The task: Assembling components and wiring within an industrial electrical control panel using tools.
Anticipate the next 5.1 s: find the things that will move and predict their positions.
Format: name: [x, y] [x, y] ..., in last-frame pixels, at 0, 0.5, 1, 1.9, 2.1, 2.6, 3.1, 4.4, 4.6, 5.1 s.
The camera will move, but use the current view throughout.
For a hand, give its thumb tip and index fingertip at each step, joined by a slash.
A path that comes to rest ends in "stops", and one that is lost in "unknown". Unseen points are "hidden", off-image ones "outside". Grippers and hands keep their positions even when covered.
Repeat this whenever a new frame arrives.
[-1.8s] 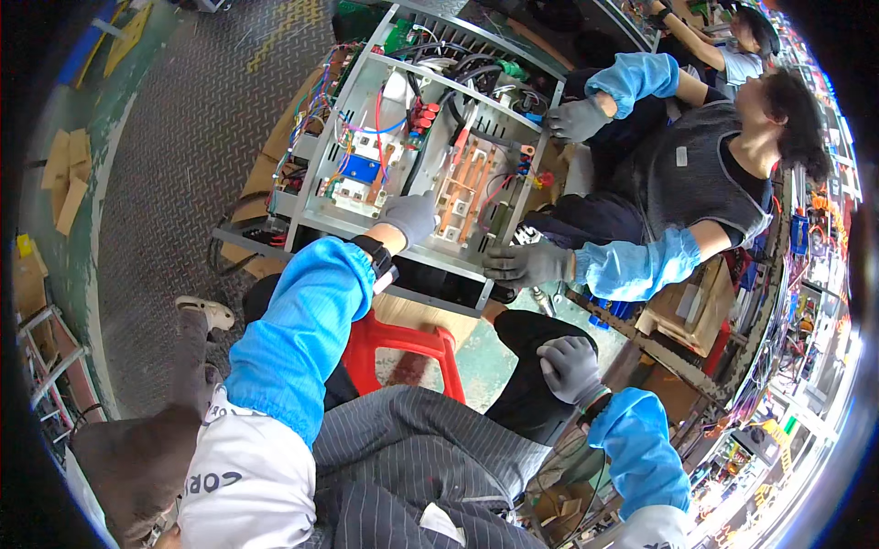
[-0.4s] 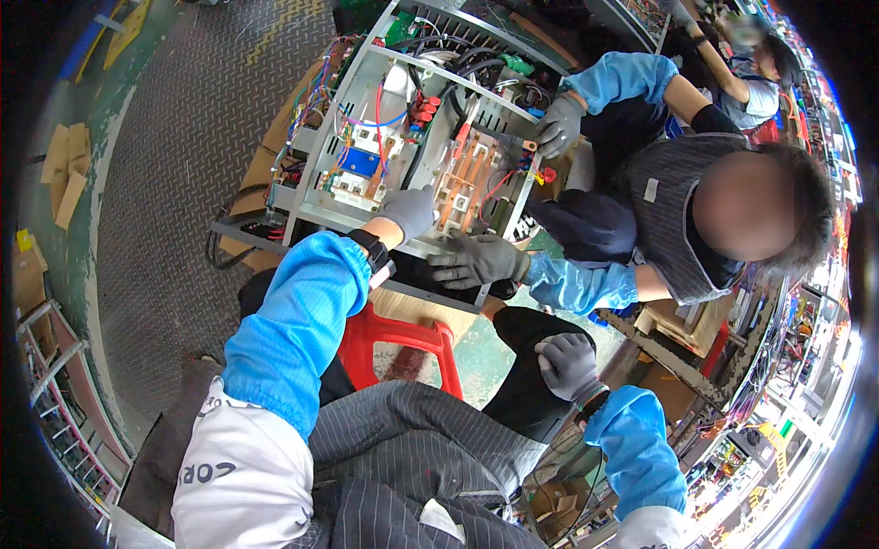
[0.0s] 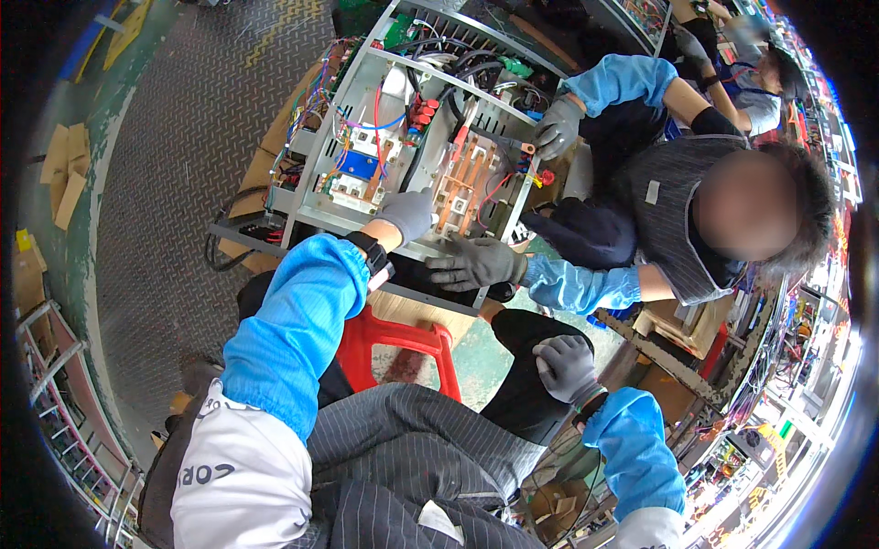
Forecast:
power module assembly with copper busbars: [464, 184] [468, 175] [470, 170] [472, 169] [466, 173] [457, 191] [446, 207] [455, 199] [454, 195] [457, 188]
left hand: [427, 213]/[421, 202] [437, 205]/[427, 190] [440, 194]/[427, 183] [443, 194]/[436, 183] [430, 192]/[424, 185] [420, 215]/[415, 200] [407, 233]/[404, 219] [412, 221]/[411, 207] [410, 218]/[411, 203] [414, 210]/[414, 197]
right hand: [543, 360]/[540, 351] [546, 354]/[543, 346] [549, 353]/[546, 345] [548, 352]/[545, 343] [546, 352]/[544, 342] [539, 363]/[537, 355] [527, 375]/[525, 368] [534, 369]/[532, 362] [535, 367]/[533, 359] [537, 361]/[534, 353]

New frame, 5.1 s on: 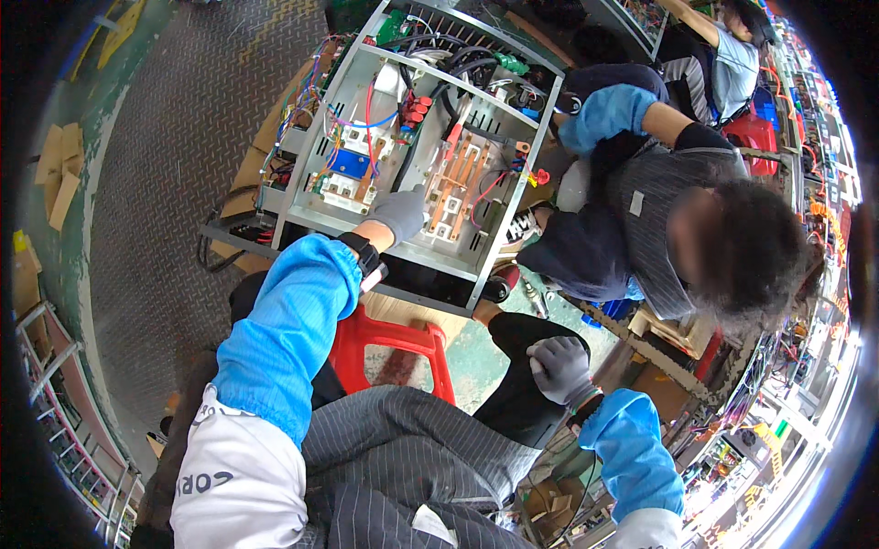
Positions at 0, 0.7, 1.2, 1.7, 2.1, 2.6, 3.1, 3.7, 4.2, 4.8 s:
power module assembly with copper busbars: [457, 188] [457, 178] [464, 205] [463, 204] [465, 204] [456, 197] [457, 194] stops
left hand: [414, 210]/[414, 197] [413, 203]/[414, 187] [420, 224]/[421, 215] stops
right hand: [537, 361]/[534, 353] [536, 355]/[534, 348] [528, 378]/[525, 370] stops

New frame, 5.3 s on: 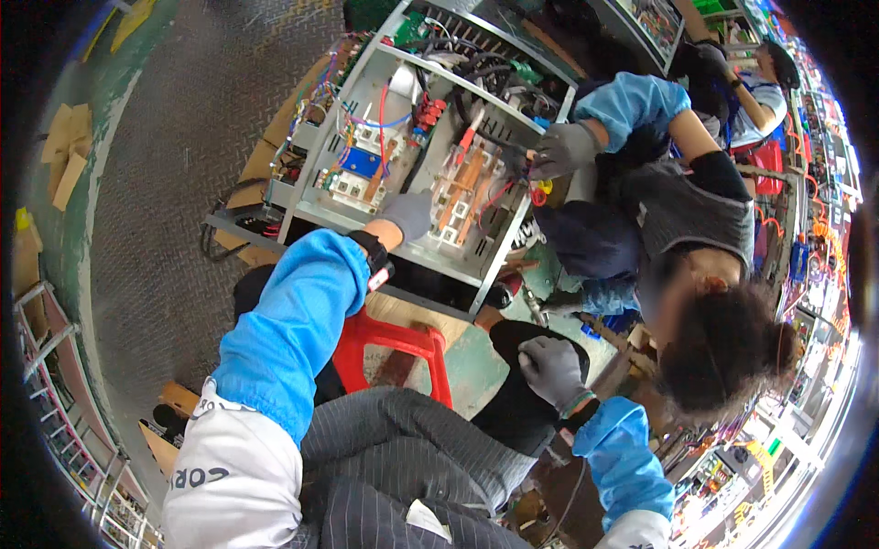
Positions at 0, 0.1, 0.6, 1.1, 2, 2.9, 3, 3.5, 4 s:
power module assembly with copper busbars: [464, 194] [467, 194] [469, 179] [468, 171] [467, 174] [462, 193] stops
right hand: [526, 354]/[526, 346] [511, 320]/[514, 306] [453, 200]/[475, 180] [442, 186]/[466, 176] [438, 187]/[461, 179] [494, 195]/[495, 177] [493, 199]/[494, 182] [502, 252]/[501, 238] [489, 264]/[488, 251]

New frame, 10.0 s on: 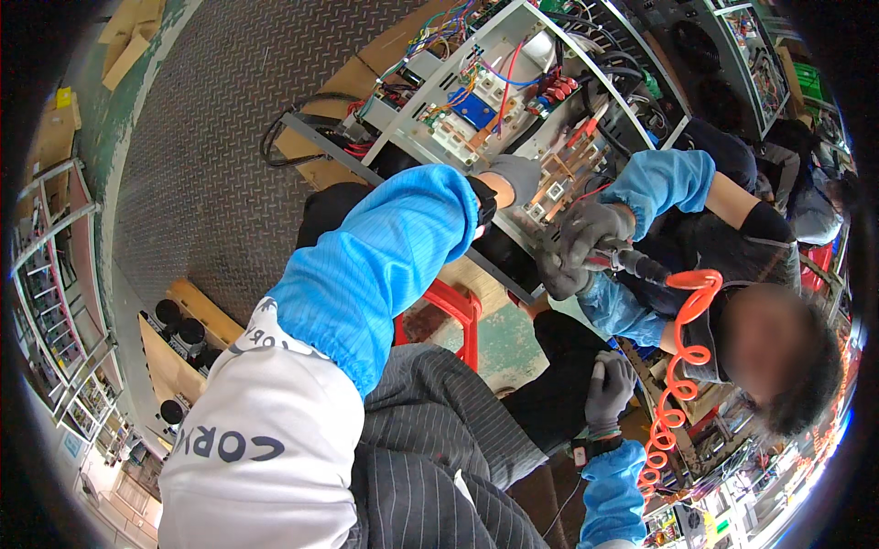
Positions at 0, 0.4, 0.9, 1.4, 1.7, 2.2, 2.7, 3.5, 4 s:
right hand: [602, 364]/[602, 360] [602, 364]/[602, 361] [601, 363]/[602, 361] [602, 364]/[602, 362] [603, 364]/[603, 362] [602, 365]/[602, 362] [602, 364]/[603, 362] [601, 365]/[602, 362] [582, 245]/[590, 228]

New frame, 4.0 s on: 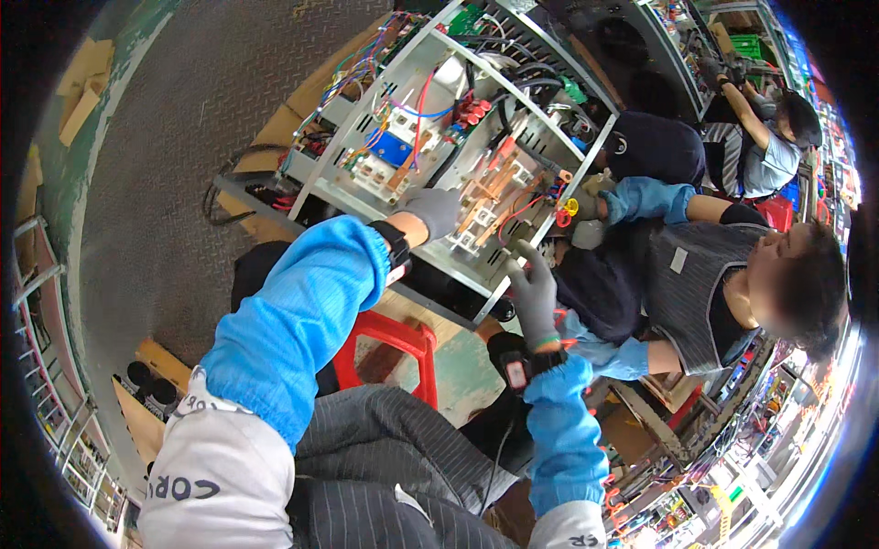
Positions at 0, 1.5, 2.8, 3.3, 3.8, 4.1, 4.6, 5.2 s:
right hand: [515, 267]/[522, 247] [485, 225]/[491, 212] [484, 223]/[493, 211] [484, 222]/[492, 212] [506, 210]/[517, 192] [491, 247]/[493, 229] [549, 384]/[551, 362] [551, 388]/[554, 370]

